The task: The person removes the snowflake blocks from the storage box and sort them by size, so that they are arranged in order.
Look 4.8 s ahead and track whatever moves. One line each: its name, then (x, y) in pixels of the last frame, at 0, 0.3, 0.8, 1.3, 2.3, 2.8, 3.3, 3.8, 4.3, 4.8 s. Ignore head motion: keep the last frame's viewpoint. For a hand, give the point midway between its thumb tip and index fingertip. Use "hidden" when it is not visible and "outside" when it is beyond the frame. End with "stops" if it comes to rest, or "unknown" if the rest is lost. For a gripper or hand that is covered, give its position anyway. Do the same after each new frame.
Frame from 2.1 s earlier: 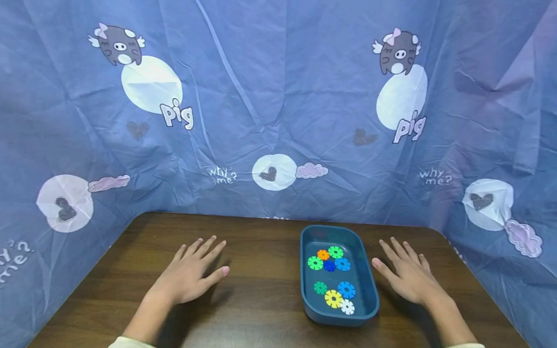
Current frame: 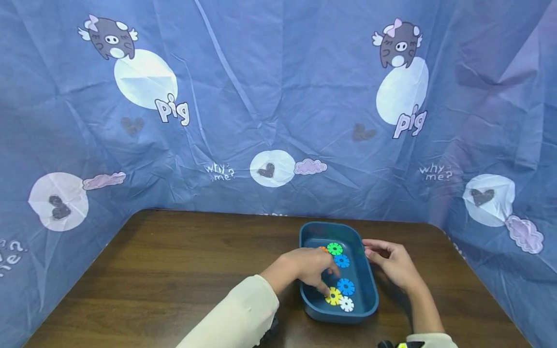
yellow snowflake block: (333, 297) (334, 297) (335, 295) (335, 292) (340, 265) (311, 228) (283, 232) (276, 232) stops
left hand: (330, 281) (331, 284) (331, 286) (332, 284) (336, 260) (309, 225) (283, 229) (275, 228) (271, 224) (269, 221)

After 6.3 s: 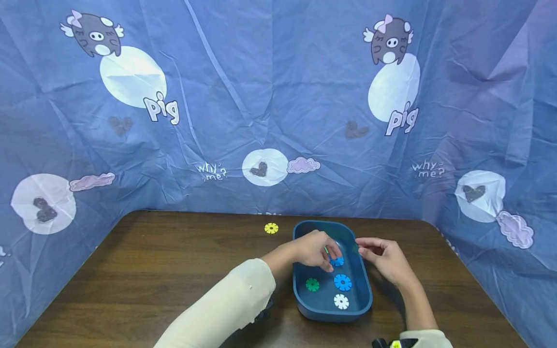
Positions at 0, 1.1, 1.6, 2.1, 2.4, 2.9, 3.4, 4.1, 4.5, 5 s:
light blue snowflake block: (343, 282) (343, 282) (335, 258) (305, 225) (281, 216) (259, 218) (254, 227) stops
left hand: (331, 259) (340, 276) (329, 248) (300, 218) (278, 209) (254, 213) (250, 221) (255, 215) (284, 209) (315, 221)

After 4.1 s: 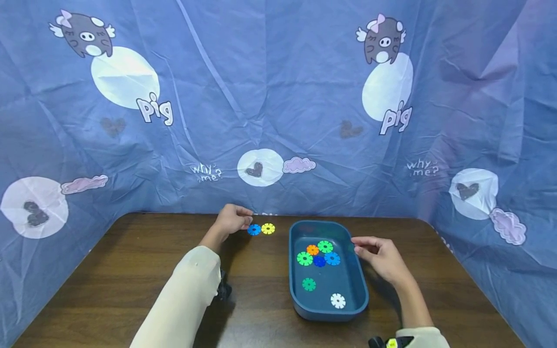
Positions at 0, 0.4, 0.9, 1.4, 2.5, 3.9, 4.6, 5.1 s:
light blue snowflake block: (332, 259) (332, 259) (332, 259) (332, 259) (334, 262) (322, 232) (273, 215) (242, 222)
left hand: (251, 216) (280, 210) (311, 221) (326, 239) (330, 258) (314, 225) (267, 210) (239, 216)

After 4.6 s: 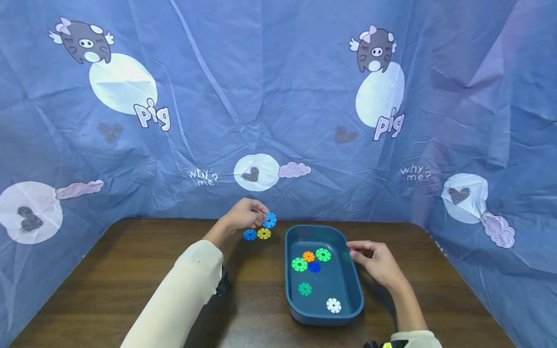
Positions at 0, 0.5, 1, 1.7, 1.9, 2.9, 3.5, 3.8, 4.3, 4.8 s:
light blue snowflake block: (269, 219) (238, 227) (233, 231) stops
left hand: (263, 214) (236, 220) (229, 226) (228, 224) (239, 217) (308, 227) (322, 245) (323, 249) (325, 254) (323, 258)

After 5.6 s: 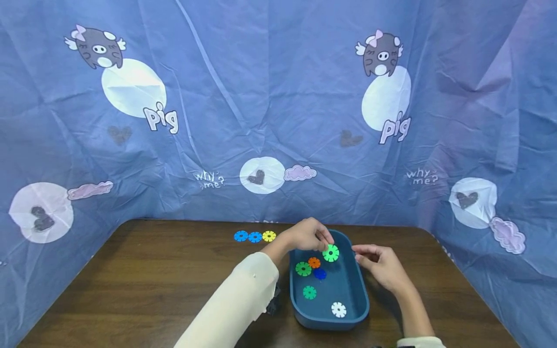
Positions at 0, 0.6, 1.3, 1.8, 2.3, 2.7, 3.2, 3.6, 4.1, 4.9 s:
light green snowflake block: (331, 253) (293, 229) (236, 227) (227, 234) stops
left hand: (323, 244) (288, 222) (232, 222) (222, 228) (221, 230) (227, 223) (265, 216) (292, 229) (310, 255) (312, 267)

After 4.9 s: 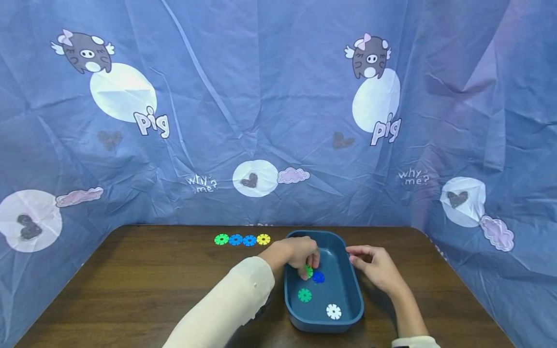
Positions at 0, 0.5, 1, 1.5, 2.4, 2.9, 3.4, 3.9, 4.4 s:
light green snowflake block: (306, 272) (310, 273) (312, 274) (314, 252) (251, 226) (212, 231) (206, 236) stops
left hand: (306, 269) (309, 269) (312, 264) (310, 243) (247, 220) (210, 224) (203, 231) stops

